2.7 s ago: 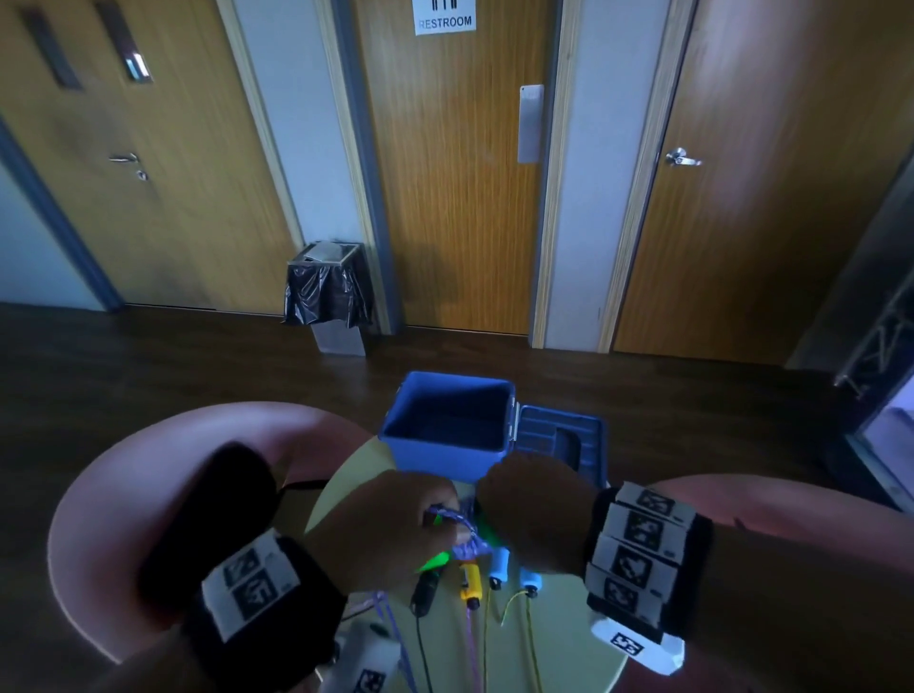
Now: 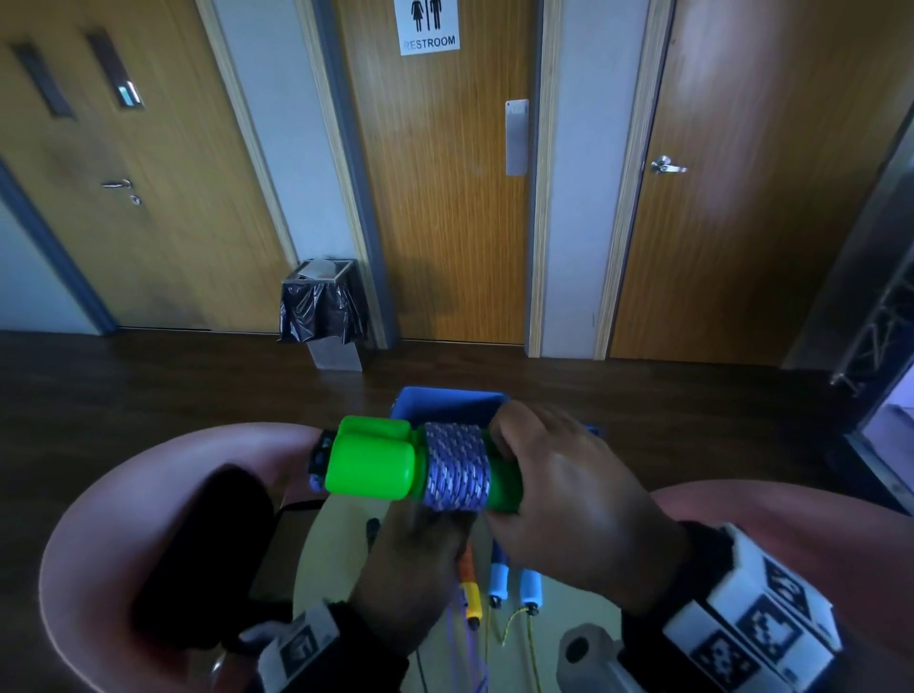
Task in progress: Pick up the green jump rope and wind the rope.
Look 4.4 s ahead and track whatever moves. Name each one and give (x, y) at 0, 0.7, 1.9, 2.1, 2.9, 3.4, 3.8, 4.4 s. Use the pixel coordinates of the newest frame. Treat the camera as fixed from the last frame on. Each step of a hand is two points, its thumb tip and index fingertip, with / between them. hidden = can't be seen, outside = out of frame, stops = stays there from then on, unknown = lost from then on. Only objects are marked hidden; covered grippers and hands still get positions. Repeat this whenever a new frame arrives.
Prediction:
green-handled jump rope: (446, 466) (429, 447) (463, 410) (493, 408) (518, 568) (530, 558) (481, 437) (455, 446)
left hand: (475, 502)/(497, 522) (447, 472)/(450, 507) (469, 450)/(468, 496) (469, 485)/(465, 511) (501, 487)/(510, 488) (501, 459)/(504, 482) (518, 487)/(490, 495) (541, 482)/(530, 524)
right hand: (488, 494)/(502, 466) (449, 526)/(468, 468) (497, 435)/(508, 452) (520, 453)/(554, 439) (549, 553)/(556, 544) (587, 524)/(543, 534) (556, 462)/(526, 450) (530, 453)/(505, 490)

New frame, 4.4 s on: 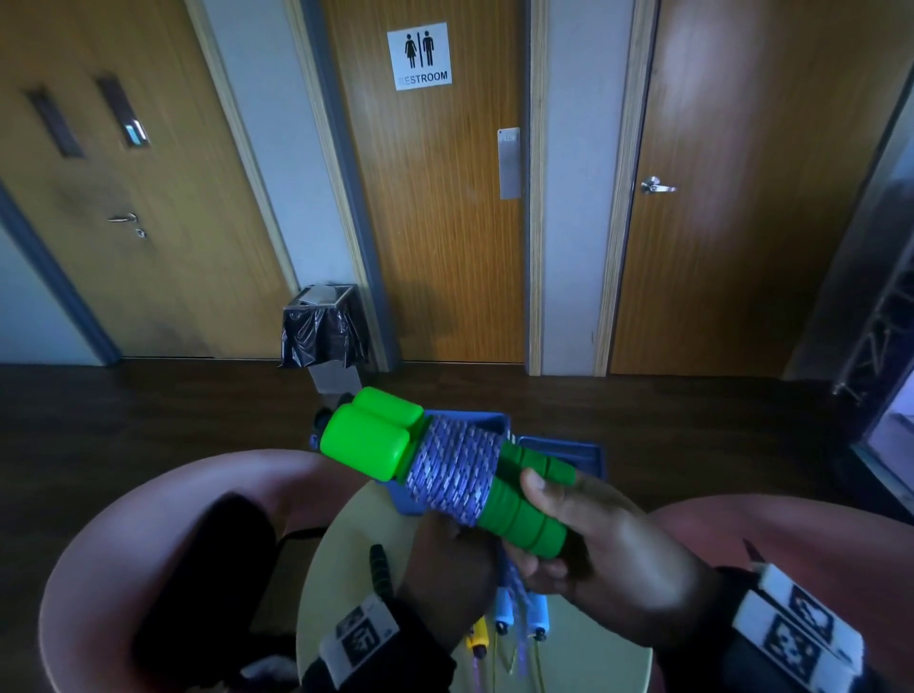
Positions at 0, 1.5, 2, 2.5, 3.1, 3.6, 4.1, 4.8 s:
green-handled jump rope: (453, 469) (526, 602) (515, 612) (505, 622) (499, 453) (521, 419) (502, 473) (505, 571)
left hand: (538, 503)/(530, 545) (512, 510)/(527, 531) unknown

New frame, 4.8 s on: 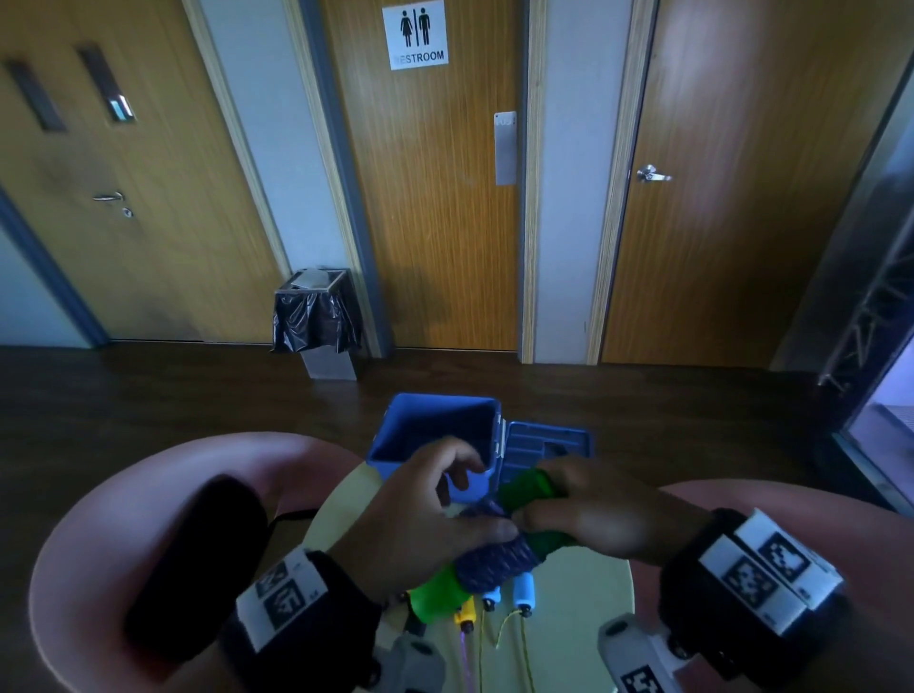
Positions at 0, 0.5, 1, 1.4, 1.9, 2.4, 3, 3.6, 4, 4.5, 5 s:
green-handled jump rope: (491, 546) (478, 498) (502, 487) (508, 478) (506, 461) (491, 450) (491, 449) (513, 476) (512, 468) (494, 483) (392, 478)
left hand: (512, 526)/(488, 477) (474, 446)/(481, 444) (468, 453)/(452, 435) (467, 451)/(472, 446) (480, 454)/(499, 430) (480, 466)/(501, 454) (502, 454)/(506, 454) (467, 461)/(466, 445) (475, 446)/(477, 442) (464, 480)/(465, 452) (402, 422)/(378, 442)
right hand: (509, 516)/(520, 523) (477, 485)/(468, 442) (475, 500)/(476, 449) (483, 487)/(481, 446) (480, 476)/(515, 396) (501, 500)/(524, 422) (493, 490)/(510, 419) (493, 478)/(492, 454) (487, 475)/(490, 441) (471, 488)/(474, 466) (379, 493)/(390, 479)

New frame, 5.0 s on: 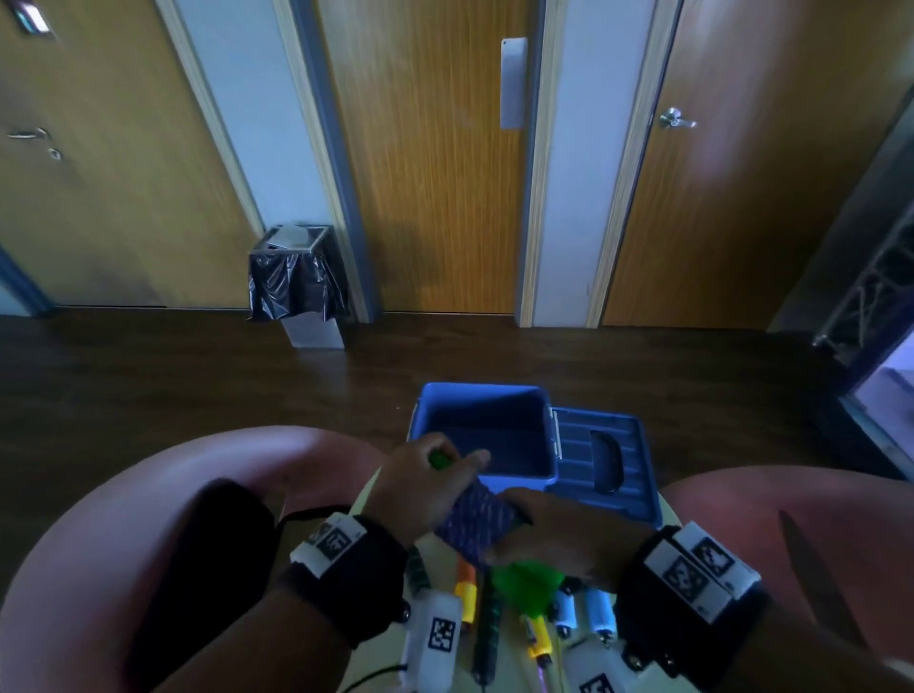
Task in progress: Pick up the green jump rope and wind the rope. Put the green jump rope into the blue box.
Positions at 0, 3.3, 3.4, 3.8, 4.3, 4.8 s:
green-handled jump rope: (483, 526) hidden hidden (490, 410) (491, 399) (485, 392)

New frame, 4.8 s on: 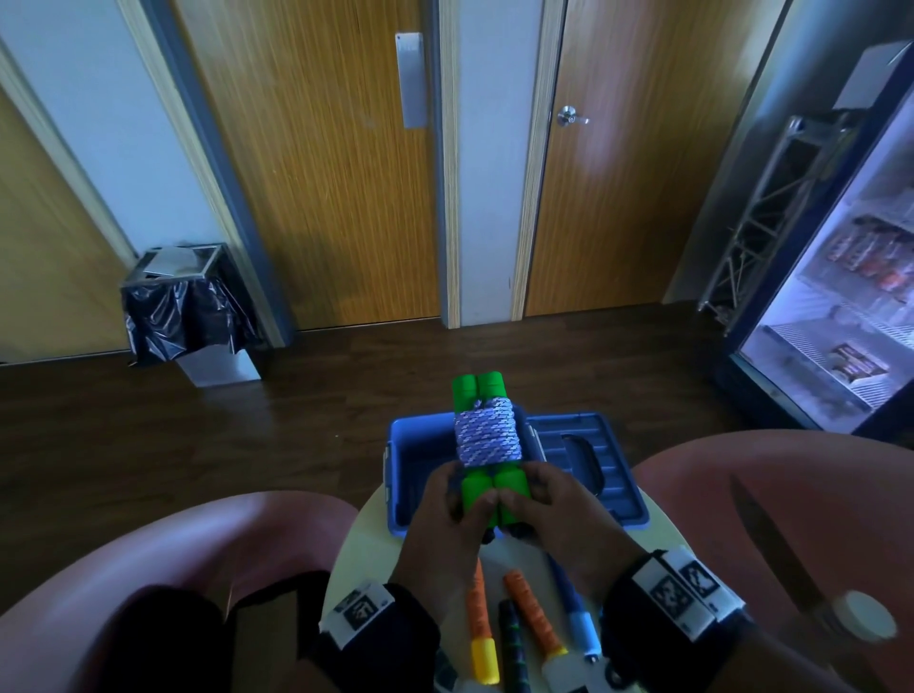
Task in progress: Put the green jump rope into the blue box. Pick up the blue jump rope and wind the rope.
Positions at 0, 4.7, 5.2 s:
green-handled jump rope: (488, 437) (581, 524) (581, 524)
blue-handled jump rope with yellow cord: (580, 623) (713, 663) outside
right hand: (497, 491)/(496, 475) (686, 665)/(692, 681) outside

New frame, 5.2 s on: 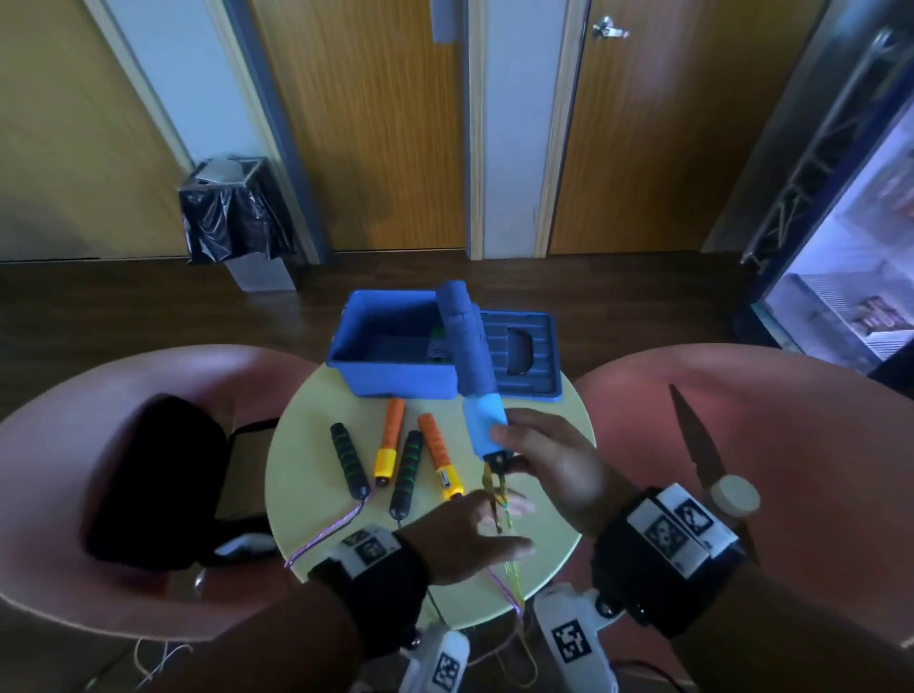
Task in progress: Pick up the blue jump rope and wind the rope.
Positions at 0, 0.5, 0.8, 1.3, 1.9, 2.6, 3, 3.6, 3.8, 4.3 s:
blue-handled jump rope with yellow cord: (483, 412) (782, 291) (626, 342) (431, 402) (700, 240) (489, 383) (526, 402) (592, 364) (574, 367) (666, 333)
left hand: (534, 546)/(534, 522) (348, 622)/(340, 630) (350, 572)/(349, 582) (416, 450)/(433, 482) (269, 600)/(260, 657) (394, 485)/(396, 513) (378, 517)/(370, 548) (364, 528)/(365, 536) (380, 495)/(377, 508) (437, 455)/(433, 464)
right hand: (488, 434)/(475, 446) (813, 298)/(763, 295) (642, 344)/(606, 346) (467, 402)/(427, 436) (725, 241)/(683, 244) (510, 400)/(474, 393) (552, 417)/(515, 415) (636, 376)/(574, 366) (611, 383)/(552, 369) (685, 343)/(651, 338)

